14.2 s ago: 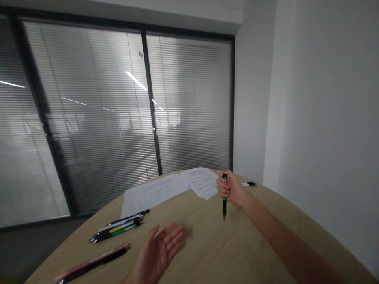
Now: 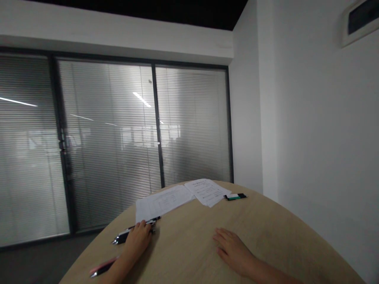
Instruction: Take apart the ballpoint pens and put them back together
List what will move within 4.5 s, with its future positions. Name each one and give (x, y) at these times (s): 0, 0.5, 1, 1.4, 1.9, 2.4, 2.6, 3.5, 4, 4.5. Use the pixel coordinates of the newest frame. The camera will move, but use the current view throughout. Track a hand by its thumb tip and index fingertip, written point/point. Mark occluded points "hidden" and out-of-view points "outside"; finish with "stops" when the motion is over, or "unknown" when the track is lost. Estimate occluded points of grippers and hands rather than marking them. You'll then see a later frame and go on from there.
green and black ballpoint pen: (123, 240) (127, 243) (183, 224) (197, 235) (207, 241) (206, 243) (206, 243) (205, 244) (205, 243) (206, 241)
left hand: (148, 232)/(150, 231) (150, 233)/(156, 233) (174, 219)/(172, 220) (183, 232)/(183, 232) (194, 239)/(188, 251) (194, 240)/(188, 262) (194, 238)/(188, 262) (191, 236)/(194, 270) (199, 248)/(192, 251) (196, 242)/(193, 239)
right hand: (219, 251)/(212, 240) (219, 250)/(213, 240) (219, 244)/(214, 233) (219, 231)/(217, 247) (223, 229)/(224, 242) (226, 232)/(227, 245) (224, 231)/(227, 244) (222, 230)/(225, 243) stops

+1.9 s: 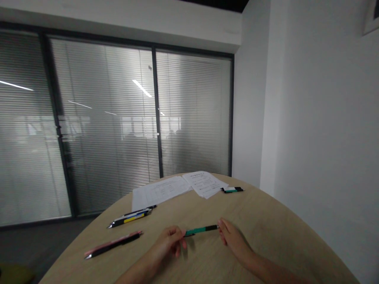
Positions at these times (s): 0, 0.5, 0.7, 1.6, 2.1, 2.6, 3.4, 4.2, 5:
left hand: (187, 229)/(181, 239) (187, 229)/(180, 249) (187, 227)/(180, 249) (185, 225)/(186, 257) (192, 237)/(185, 239) (189, 231)/(186, 228) (189, 233)/(184, 230) (189, 232)/(184, 236) (183, 220)/(179, 246)
right hand: (217, 220)/(217, 232) (219, 222)/(220, 234) (218, 221)/(220, 234) (216, 220)/(218, 232) (216, 221)/(219, 233) (214, 221)/(217, 232) (215, 220)/(217, 229) (213, 225)/(212, 226) (214, 224)/(214, 224)

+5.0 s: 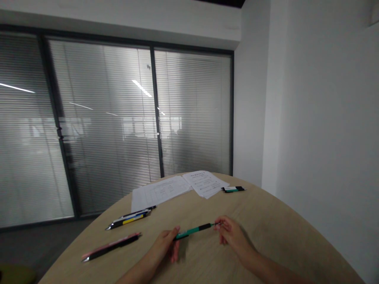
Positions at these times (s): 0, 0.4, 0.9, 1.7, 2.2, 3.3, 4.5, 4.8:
green and black ballpoint pen: (193, 230) (184, 217) (169, 196) (169, 200) (182, 211) (188, 216) (196, 229) (201, 251)
small metal pen tip cone: (217, 224) (217, 225) (196, 228) (171, 237) hidden hidden hidden (175, 236)
thin pen ink refill: hidden hidden hidden hidden hidden hidden (215, 187) (208, 196)
left hand: (182, 222)/(178, 248) (176, 219)/(175, 234) (158, 204)/(159, 212) (160, 207)/(160, 215) (170, 216)/(170, 224) (177, 222)/(176, 233) (184, 228)/(178, 241) (190, 250)/(188, 255)
right hand: (215, 226)/(214, 225) (216, 227)/(215, 223) (198, 229)/(196, 229) (180, 240)/(172, 239) (201, 205)/(199, 199) (202, 205)/(202, 206) (226, 181)/(228, 185) (220, 186)/(221, 189)

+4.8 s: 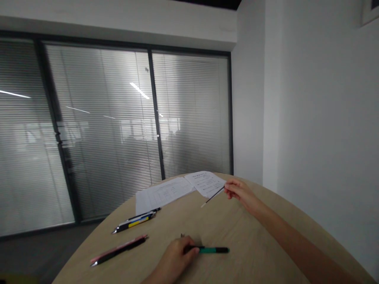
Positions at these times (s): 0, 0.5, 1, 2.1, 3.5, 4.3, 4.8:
green and black ballpoint pen: (208, 250) (210, 255) (212, 262) stops
thin pen ink refill: (214, 196) (213, 199) (204, 223) (173, 207) (179, 209) (212, 218) (208, 231)
small pen spring: (203, 205) (203, 209) (196, 239) (197, 235) (193, 236) stops
left hand: (198, 250)/(196, 254) (197, 264)/(197, 262) (199, 246)/(200, 247) (171, 218)/(173, 227) (177, 222)/(177, 232) (200, 265)/(201, 266) (201, 271)/(199, 268)
right hand: (225, 185)/(226, 188) (223, 188)/(224, 191) (211, 207)/(213, 208) (201, 233)/(200, 236) (196, 220)/(192, 221) (219, 218)/(212, 216) (214, 226)/(213, 229)

